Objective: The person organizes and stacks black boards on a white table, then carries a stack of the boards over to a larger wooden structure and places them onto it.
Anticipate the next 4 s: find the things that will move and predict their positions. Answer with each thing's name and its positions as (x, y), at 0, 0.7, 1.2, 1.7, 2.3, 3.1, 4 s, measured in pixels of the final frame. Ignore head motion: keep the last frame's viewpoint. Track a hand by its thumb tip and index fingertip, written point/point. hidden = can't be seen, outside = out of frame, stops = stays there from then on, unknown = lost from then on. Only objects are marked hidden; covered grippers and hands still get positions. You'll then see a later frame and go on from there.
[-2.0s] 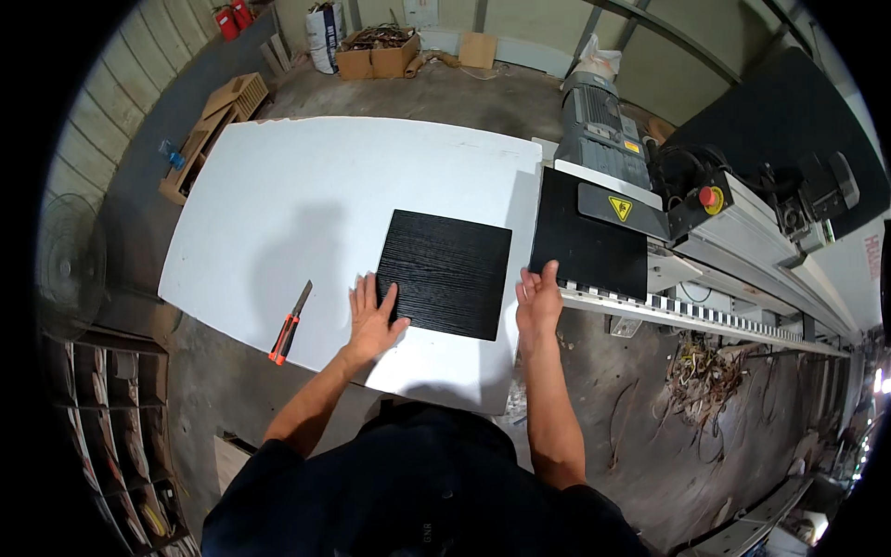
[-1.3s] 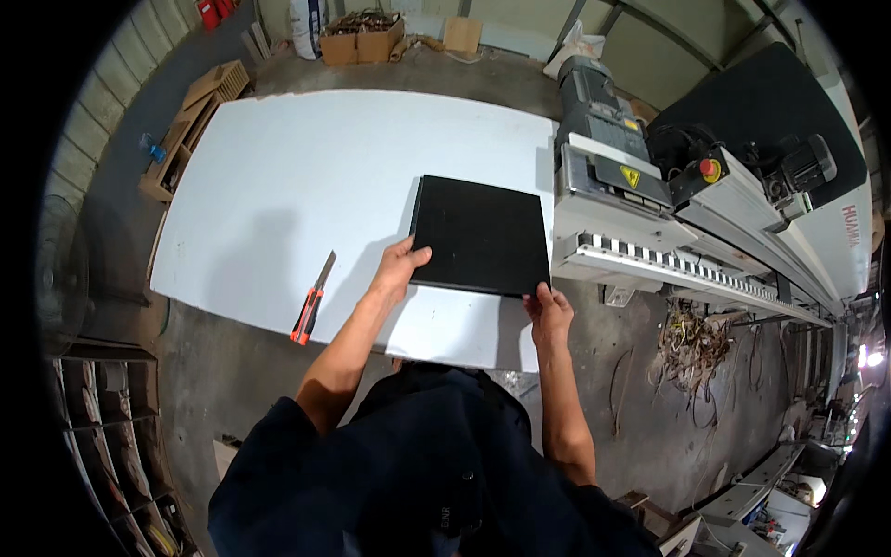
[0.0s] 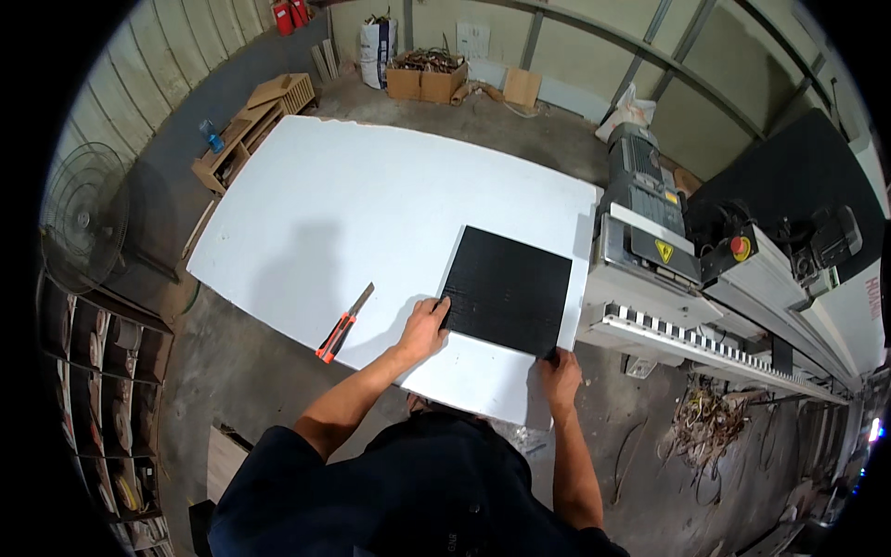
black wood-grain board: (782, 356) (782, 356) (782, 356) (782, 356) (782, 356) (782, 356) (516, 304)
left hand: (442, 329)/(445, 298) (443, 331)/(447, 303) (442, 330)/(447, 302) (440, 329)/(447, 301) (433, 335)/(432, 302) (571, 291)/(564, 291) (443, 320)/(442, 310)
right hand: (544, 361)/(557, 350) (542, 362)/(557, 350) (543, 363)/(557, 349) (544, 364)/(554, 353) (601, 333)/(591, 333) (588, 291)/(579, 295) (555, 356)/(559, 350)

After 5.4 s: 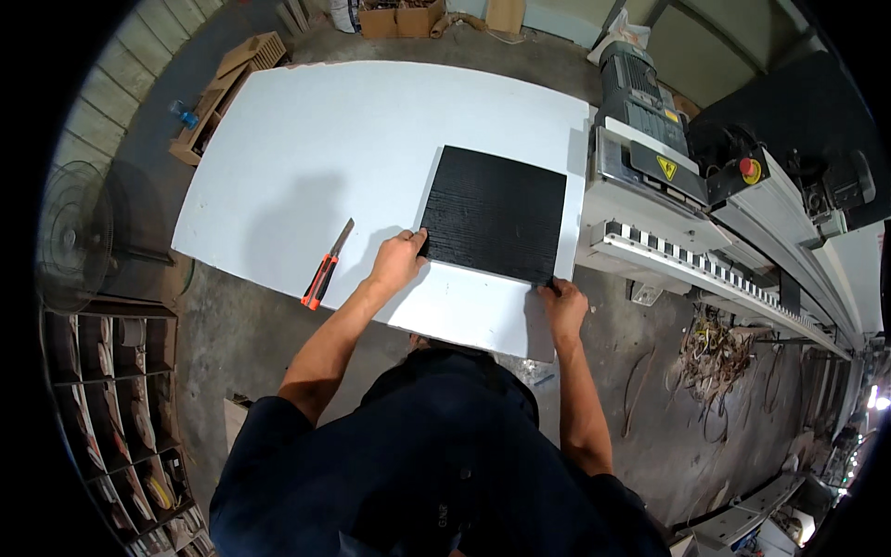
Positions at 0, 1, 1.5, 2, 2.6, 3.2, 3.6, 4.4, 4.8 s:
black wood-grain board: (789, 292) (789, 292) (789, 292) (789, 292) (722, 222) (679, 206) (522, 221) (494, 226) (498, 225)
left hand: (422, 261)/(423, 230) (430, 258)/(418, 236) (427, 257)/(417, 236) (417, 247)/(406, 227) (528, 256)/(524, 232) (559, 213)/(560, 215) (433, 246)/(439, 244) (425, 274)/(423, 237) (425, 273)/(422, 237)
right hand: (545, 288)/(555, 279) (552, 284)/(551, 291) (551, 287)/(548, 286) (660, 260)/(646, 265) (636, 230)/(633, 242) (596, 231)/(600, 235) (562, 280)/(558, 281) (546, 297)/(557, 284) (546, 296)/(558, 284)

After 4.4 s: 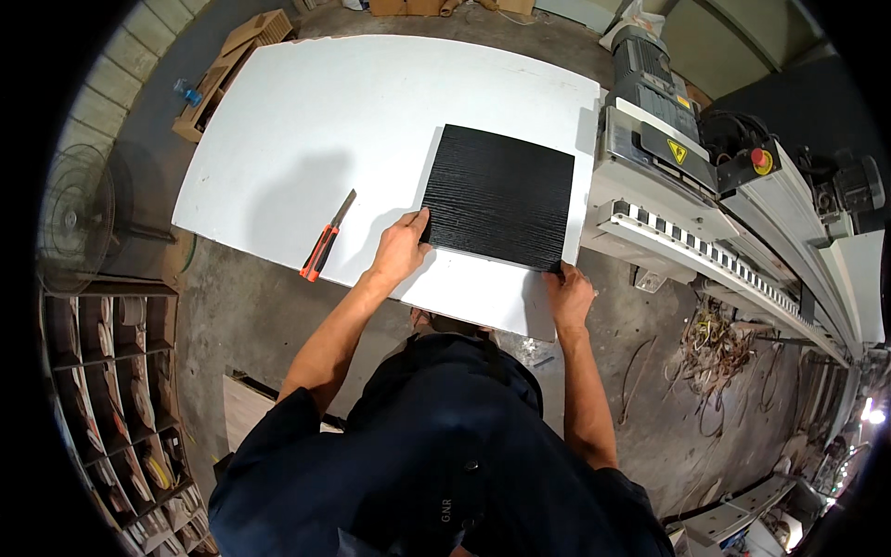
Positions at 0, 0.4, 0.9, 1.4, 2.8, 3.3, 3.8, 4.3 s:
black wood-grain board: hidden hidden (810, 283) (810, 283) (810, 283) (741, 211) (688, 163) (572, 152)
left hand: (427, 247)/(425, 210) (427, 247)/(424, 210) (443, 219)/(420, 195) (443, 221)/(421, 199) (429, 220)/(421, 201) (465, 211)/(460, 190) (576, 178)/(576, 179) (455, 209)/(460, 203)
right hand: (550, 275)/(561, 263) (550, 274)/(563, 263) (557, 247)/(565, 245) (557, 249)/(560, 246) (698, 239)/(685, 253) (647, 215)/(647, 229) (582, 188)/(577, 203) (589, 243)/(586, 241)

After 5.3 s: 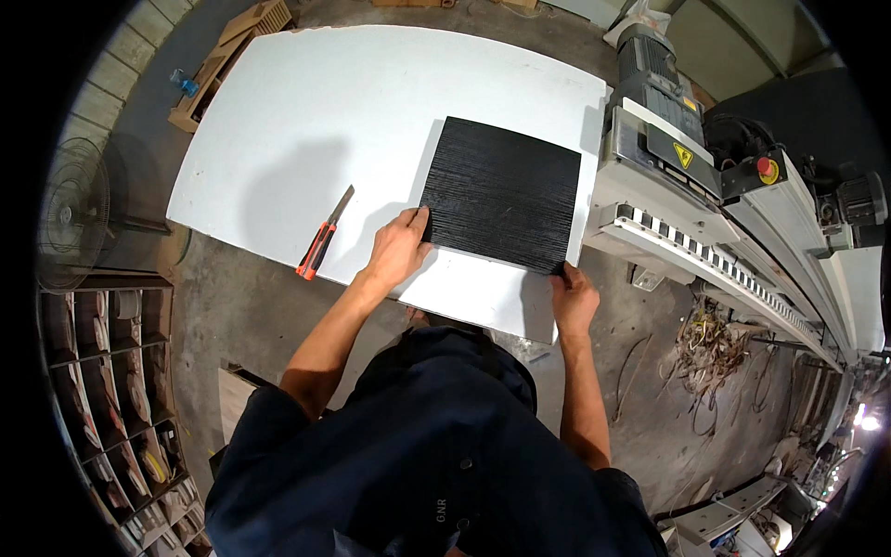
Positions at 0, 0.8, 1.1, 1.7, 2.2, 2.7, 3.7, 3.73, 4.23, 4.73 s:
black wood-grain board: (501, 194) (509, 189) (510, 190) (517, 241) (539, 309) (555, 296) (497, 242) (498, 243) (501, 234) (398, 428)
left hand: (427, 247)/(423, 209) (431, 212)/(435, 206) (431, 209)/(433, 204) (457, 239)/(453, 223) (487, 280)/(488, 263) (490, 251)/(504, 212) (440, 230)/(427, 167) (441, 230)/(427, 167) (439, 234)/(433, 173) (403, 365)/(353, 330)
right hand: (557, 279)/(567, 265) (560, 252)/(560, 258) (562, 249)/(560, 257) (566, 287)/(570, 296) (571, 356)/(566, 349) (585, 342)/(601, 317) (573, 282)/(588, 260) (573, 282)/(585, 263) (568, 289)/(580, 269) (538, 296)/(541, 260)

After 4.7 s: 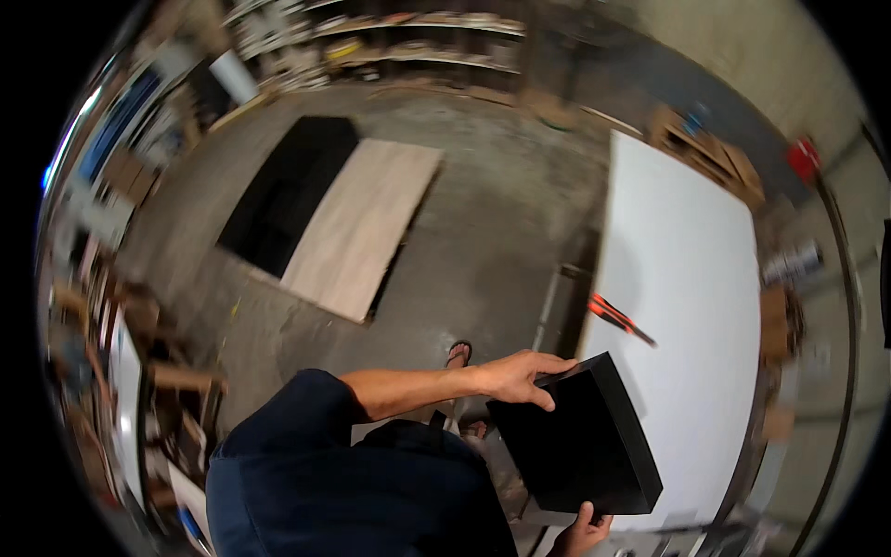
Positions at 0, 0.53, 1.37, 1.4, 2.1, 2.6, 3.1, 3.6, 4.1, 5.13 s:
black wood-grain board: (574, 439) (376, 342) (239, 279) (238, 278) (256, 267) (264, 266) (272, 256) stops
left hand: (549, 407)/(577, 360) (347, 346)/(348, 320) (225, 307)/(226, 304) (224, 305)/(225, 304) (250, 287)/(254, 292) (261, 289)/(264, 293) (262, 273)/(265, 277) (266, 271)/(269, 276) (253, 331)/(255, 339) (270, 354)/(265, 357)
right hand: (582, 501)/(602, 496) (454, 352)/(463, 338) (264, 248)/(266, 247) (262, 248)/(265, 246) (277, 251)/(282, 250) (282, 248)/(291, 240) (302, 244)/(306, 251) (304, 242)/(306, 248) (302, 308)/(306, 317) (332, 455)/(331, 455)

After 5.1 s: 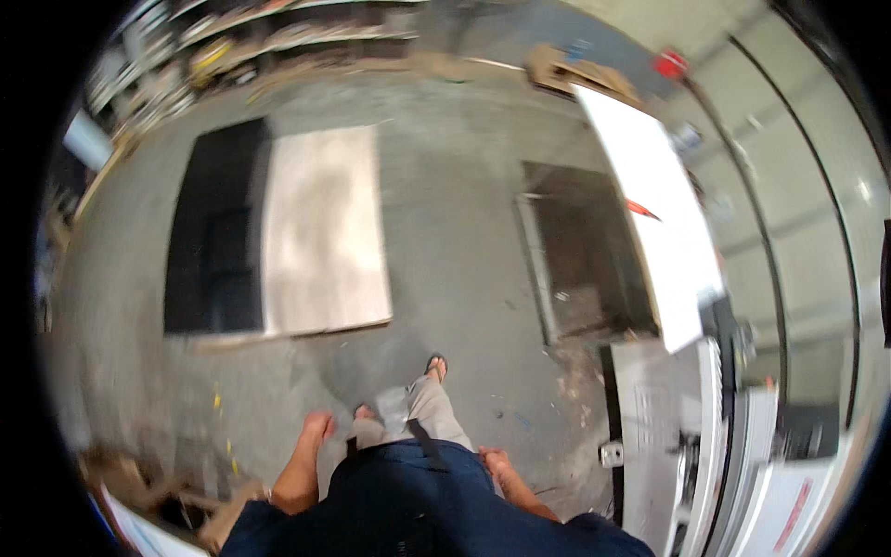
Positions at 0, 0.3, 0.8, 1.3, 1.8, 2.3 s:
black wood-grain board: hidden (754, 308) (754, 308) (754, 308) (718, 274) (696, 275)
black wood-grain board: hidden hidden (724, 357) (724, 357) (722, 358) (717, 311)
left hand: (330, 412)/(328, 420) (365, 376)/(367, 382) (564, 293)/(559, 293) (672, 289)/(674, 280) (670, 303)/(678, 288) (681, 286)/(683, 273)
right hand: (479, 450)/(475, 453) (520, 424)/(518, 428) (607, 402)/(602, 400) (696, 356)/(689, 354) (702, 362)/(698, 356) (684, 304)/(679, 302)

